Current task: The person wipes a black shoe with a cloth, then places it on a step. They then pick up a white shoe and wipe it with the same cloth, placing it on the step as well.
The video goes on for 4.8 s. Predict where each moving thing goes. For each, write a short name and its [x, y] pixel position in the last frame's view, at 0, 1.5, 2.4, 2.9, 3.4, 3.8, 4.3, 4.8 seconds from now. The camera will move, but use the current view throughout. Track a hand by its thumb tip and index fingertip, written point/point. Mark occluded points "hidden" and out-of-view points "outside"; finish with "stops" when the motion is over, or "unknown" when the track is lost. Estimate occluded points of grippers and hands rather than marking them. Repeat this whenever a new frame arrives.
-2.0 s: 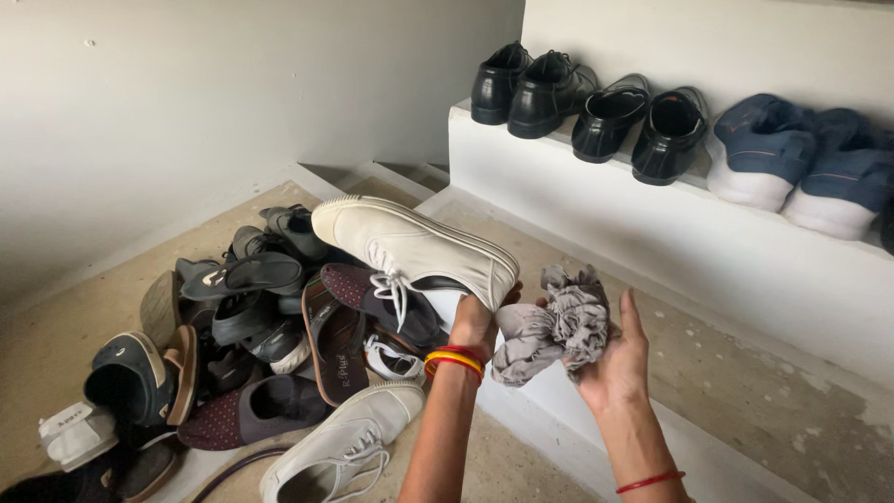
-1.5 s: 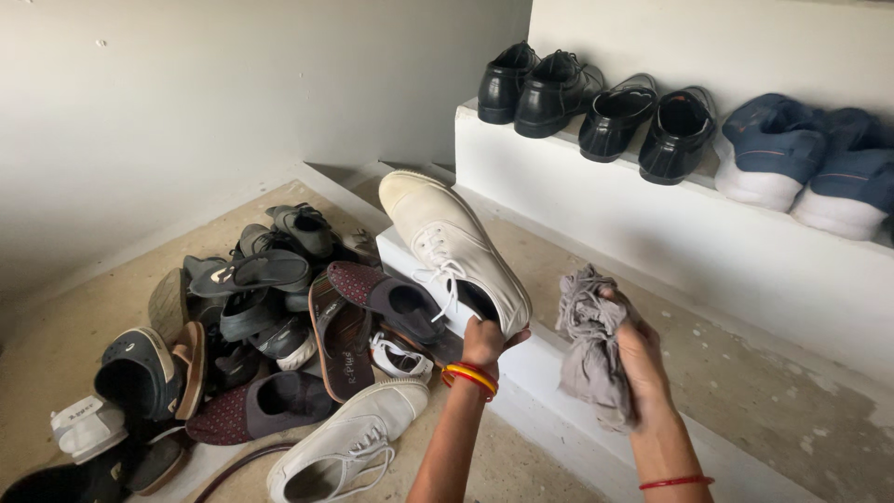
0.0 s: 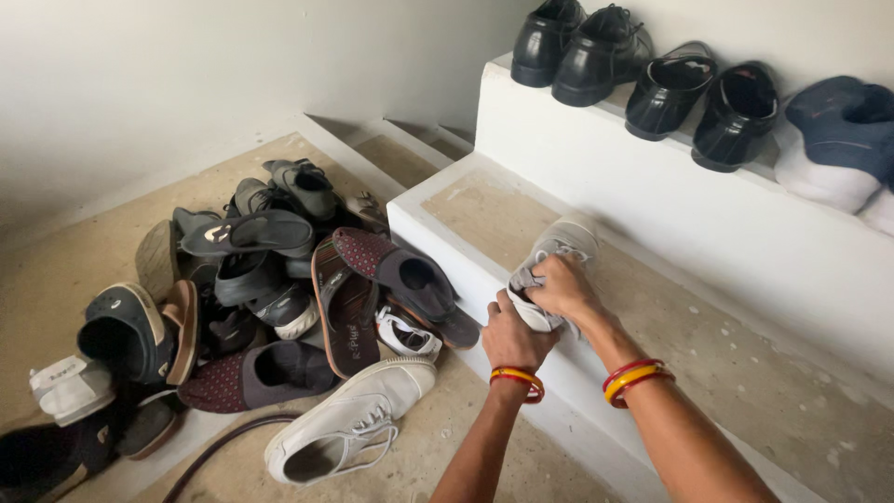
white lace-up sneaker: [553, 270] [565, 271] [568, 270] [574, 268] [566, 278] [573, 274] [557, 274] [580, 270]
grey cloth: [542, 279] [546, 304] [540, 258] [552, 305] [593, 285] [562, 306] [586, 231] [548, 297]
left hand: [563, 332]/[511, 296] [549, 334]/[513, 294] [546, 329]/[521, 291] [546, 332]/[515, 288] stops
right hand: [533, 289]/[541, 284] [534, 293]/[535, 289] [558, 277]/[547, 258] [550, 304]/[536, 291] [605, 278]/[594, 266] [545, 296]/[534, 286] [558, 291]/[565, 292] [548, 279]/[529, 267]

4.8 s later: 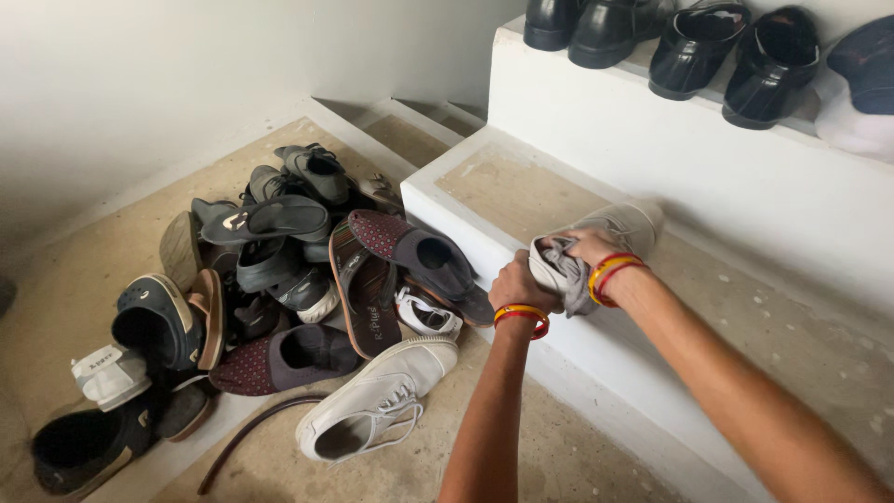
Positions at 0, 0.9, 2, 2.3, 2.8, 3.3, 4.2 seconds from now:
grey cloth: [564, 272] [533, 245] [636, 224] [568, 299] [613, 194] [573, 259] [555, 236]
left hand: [557, 308]/[529, 268] [554, 309]/[527, 270] [557, 305]/[530, 266] [553, 290]/[529, 266] [563, 305]/[530, 261] [555, 304]/[522, 265] [565, 297]/[526, 266]
right hand: [564, 255]/[544, 243] [553, 242]/[531, 238] [641, 262]/[638, 225] [572, 324]/[569, 287] [609, 220]/[585, 209] [586, 252]/[562, 236] [573, 264]/[560, 245]

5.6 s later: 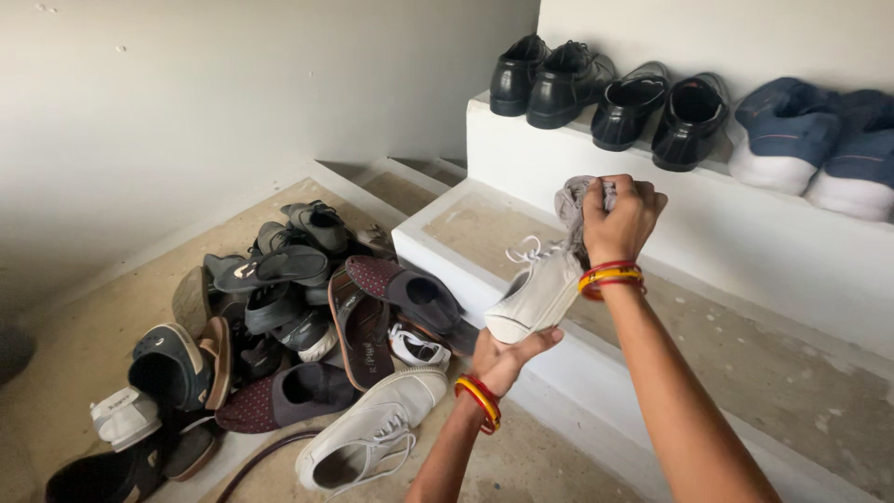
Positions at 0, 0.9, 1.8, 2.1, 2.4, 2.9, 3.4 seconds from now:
white lace-up sneaker: [548, 282] [528, 224] [538, 251] [531, 236] [541, 254] [572, 249] [586, 275]
grey cloth: [578, 207] [499, 253] [597, 191] [507, 263] [597, 209] [576, 252] [605, 255]
left hand: [550, 336]/[543, 333] [514, 282]/[508, 282] [520, 296]/[501, 277] [518, 285]/[499, 272] [527, 302]/[503, 279] [579, 263]/[544, 232] [563, 317]/[566, 253]
right hand: [590, 183]/[598, 186] [504, 234]/[512, 243] [604, 147]/[615, 164] [513, 251]/[515, 259] [609, 165]/[619, 181] [583, 246]/[602, 230] [591, 247]/[608, 240]

